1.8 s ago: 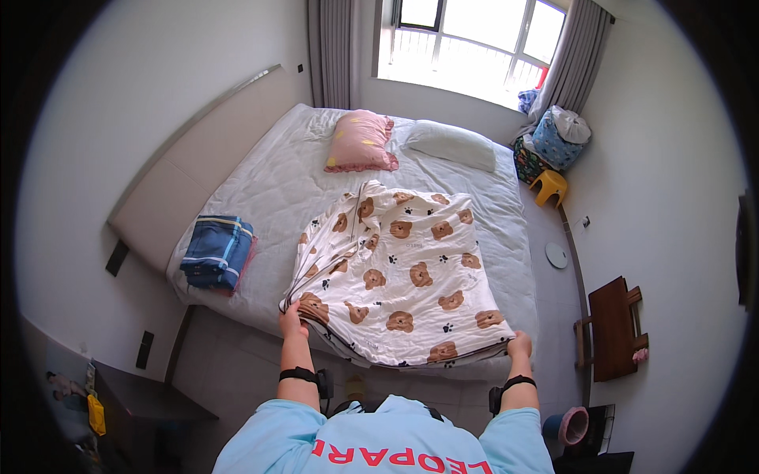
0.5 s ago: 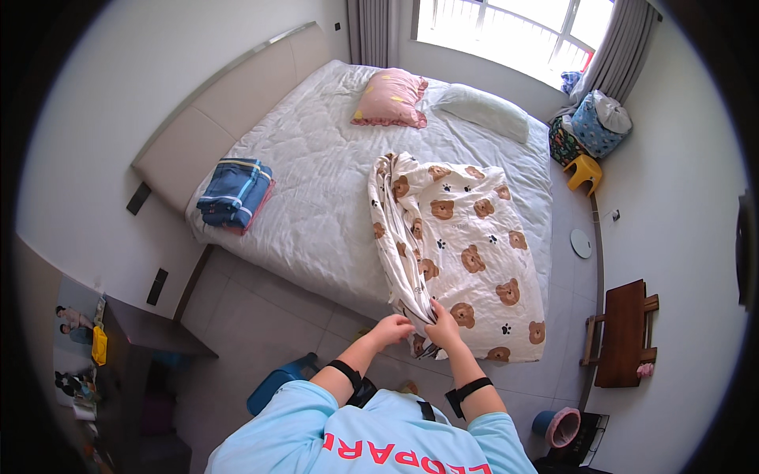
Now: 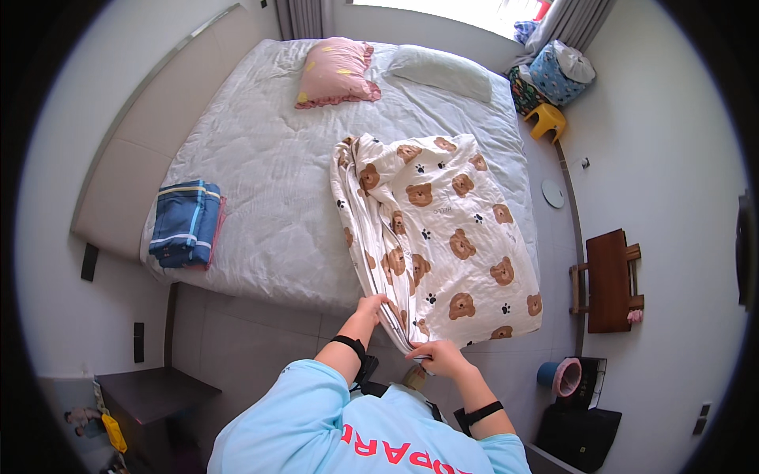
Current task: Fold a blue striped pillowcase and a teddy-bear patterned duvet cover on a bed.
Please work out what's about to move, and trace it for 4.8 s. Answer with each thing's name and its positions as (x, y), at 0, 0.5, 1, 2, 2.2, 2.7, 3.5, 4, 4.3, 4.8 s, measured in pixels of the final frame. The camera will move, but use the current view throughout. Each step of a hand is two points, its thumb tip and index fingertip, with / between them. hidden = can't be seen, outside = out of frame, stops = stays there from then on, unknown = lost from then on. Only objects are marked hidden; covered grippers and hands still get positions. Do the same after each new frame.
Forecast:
teddy-bear patterned duvet cover: (436, 237) (441, 245) (436, 244) (413, 240) (409, 238) (414, 251) (410, 250) (409, 244) (405, 225) (406, 218)
left hand: (388, 294)/(378, 290) (347, 285)/(344, 281) (364, 280)/(360, 273) (346, 289)/(343, 288) (350, 271)/(350, 269) (328, 285)/(327, 277) (376, 263)/(382, 255) (332, 287)/(336, 284) (324, 257)/(325, 257) (328, 230)/(317, 227)
right hand: (427, 359)/(411, 354) (420, 357)/(407, 340) (405, 365)/(389, 351) (367, 384)/(375, 366) (372, 386)/(380, 371) (367, 387)/(371, 377) (367, 387)/(369, 377) (370, 387)/(374, 379) (394, 373)/(397, 365) (404, 339)/(407, 330)

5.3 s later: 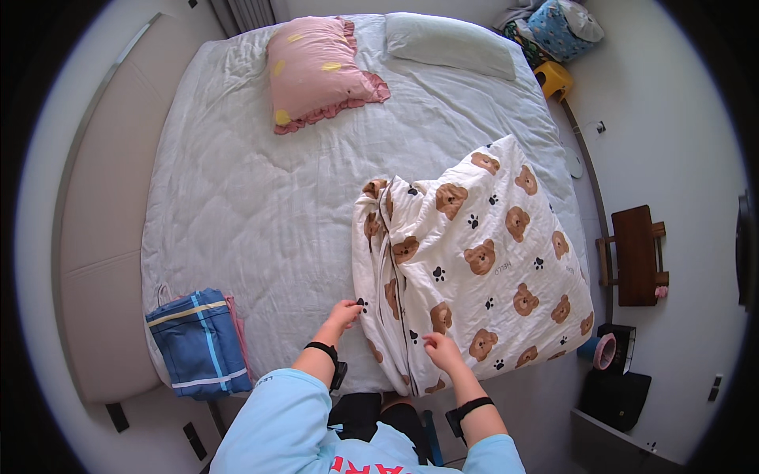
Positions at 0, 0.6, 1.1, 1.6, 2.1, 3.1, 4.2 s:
teddy-bear patterned duvet cover: (472, 270) (456, 259) (463, 260) (470, 257) (456, 264) (474, 256) (480, 262)
left hand: (362, 304)/(359, 303) (360, 277)/(338, 271) (353, 251)/(342, 249) (387, 221)/(396, 215) (336, 196)/(328, 191) (387, 248)/(383, 233) (298, 226)/(295, 223)
right hand: (430, 344)/(427, 337) (395, 220)/(415, 202) (444, 238)/(440, 246) (447, 238)/(442, 253) (444, 238)/(439, 254) (457, 249)/(448, 250) (536, 302)/(526, 295)

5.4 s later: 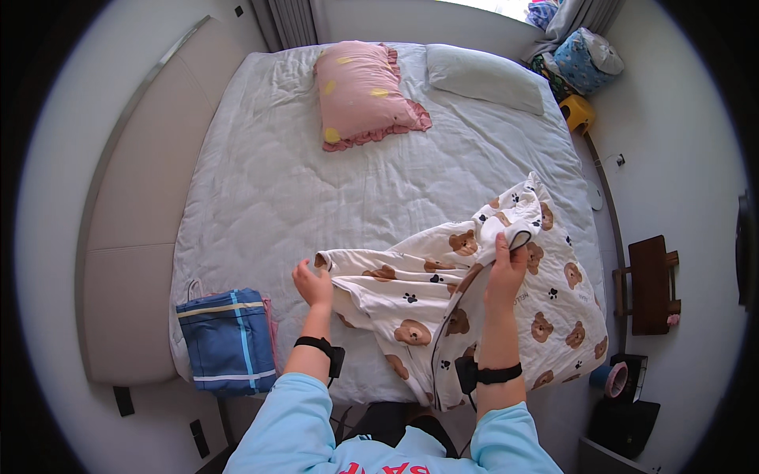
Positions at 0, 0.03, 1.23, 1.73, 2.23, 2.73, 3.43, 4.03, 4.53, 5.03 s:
teddy-bear patterned duvet cover: (480, 296) (476, 296) (477, 306) (475, 304) (472, 308) (465, 299) (472, 291) (458, 276) (460, 292) (461, 283)
left hand: (328, 265)/(316, 260) (333, 267)/(320, 262) (336, 293)/(338, 290) (345, 297)/(341, 296) (355, 251)/(355, 246) (306, 261)/(302, 260) (411, 270)/(406, 269) (351, 214)/(350, 207) (338, 242)/(330, 233) (347, 198)/(350, 197)
right hand: (497, 232)/(499, 224) (493, 230)/(495, 222) (415, 390)/(413, 381) (417, 377)/(406, 375) (407, 401)/(404, 397) (365, 378)/(364, 384) (412, 392)/(414, 380) (425, 394)/(429, 388) (407, 395)/(411, 388) (398, 387)/(412, 373)

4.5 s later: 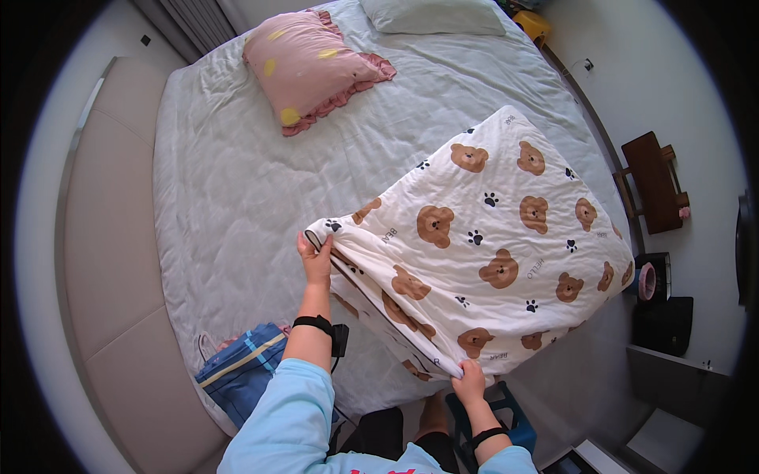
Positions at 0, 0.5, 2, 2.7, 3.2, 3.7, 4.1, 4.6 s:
teddy-bear patterned duvet cover: (480, 249) (483, 243) (532, 273) (505, 258) (515, 268) (564, 299) (562, 295) (578, 312)
left hand: (328, 237)/(316, 230) (323, 193)/(326, 189) (422, 339)/(411, 336) (421, 361)/(410, 358) (459, 361)/(450, 354) (510, 360)/(521, 352) (532, 367)/(534, 365) (533, 392)/(533, 387)
right hand: (458, 372)/(460, 364) (445, 365)/(455, 347) (532, 324)/(540, 317) (459, 382)/(470, 378) (499, 372)/(499, 367) (553, 393)/(553, 385) (557, 393)/(557, 385) (532, 417)/(547, 397)

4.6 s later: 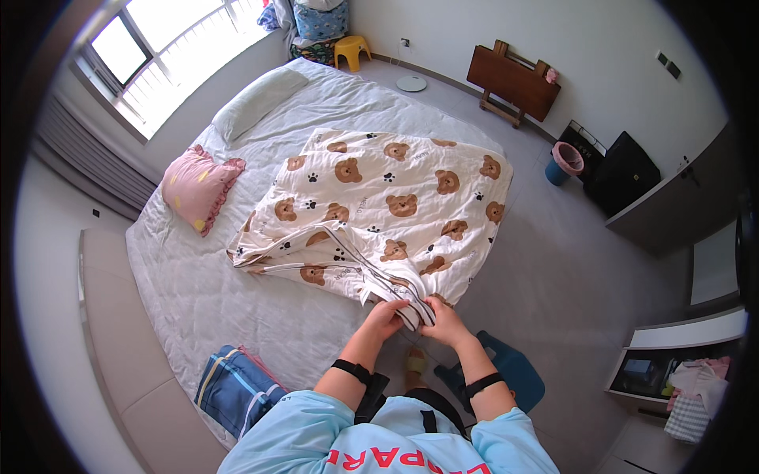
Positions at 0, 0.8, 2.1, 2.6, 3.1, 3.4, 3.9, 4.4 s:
teddy-bear patterned duvet cover: (379, 213) (371, 226) (329, 232) (323, 209) (338, 191) (332, 203) (238, 36) (361, 156)
left hand: (406, 298)/(410, 295) (429, 324)/(433, 319) (236, 331)/(248, 302) (221, 270)/(226, 256) (271, 261)/(274, 253) (309, 287)/(311, 283) (82, 195)/(72, 182) (344, 325)/(345, 325)
right hand: (420, 320)/(427, 296) (436, 335)/(443, 314) (453, 239)/(431, 229) (473, 208)/(463, 200) (487, 175)/(478, 177) (430, 162)/(430, 172) outside (480, 76)/(466, 79)

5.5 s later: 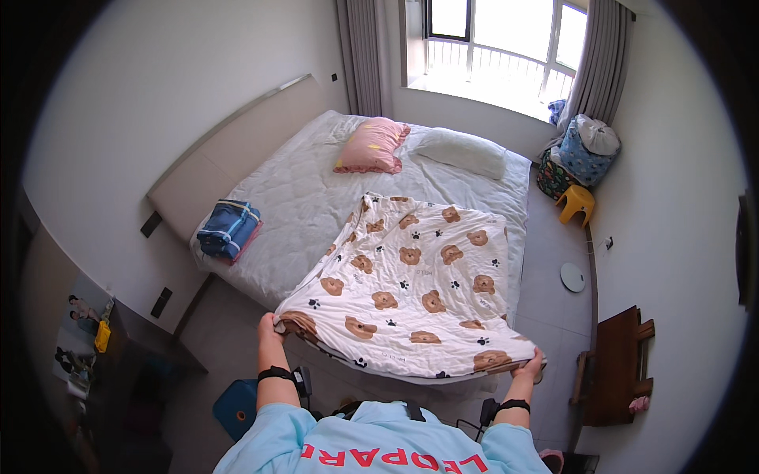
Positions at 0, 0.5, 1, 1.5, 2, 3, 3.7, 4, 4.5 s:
teddy-bear patterned duvet cover: (409, 284) (421, 293) (407, 282) (411, 265) (421, 273) (404, 274) (401, 260) (397, 253) (400, 250)
left hand: (274, 311)/(277, 310) (285, 337)/(288, 335) (343, 325)/(349, 319) (327, 283)/(333, 281) (334, 262)/(337, 264) (346, 267)/(347, 270) (367, 224)/(366, 223) (363, 204)/(363, 203) (364, 204)/(366, 200)
right hand: (538, 344)/(529, 337) (521, 384)/(520, 386) (397, 312)/(395, 308) (432, 323)/(436, 314) (423, 331)/(430, 335) (334, 343)/(337, 343) (349, 279)/(355, 277) (339, 274)/(342, 274) (333, 290)/(344, 285)

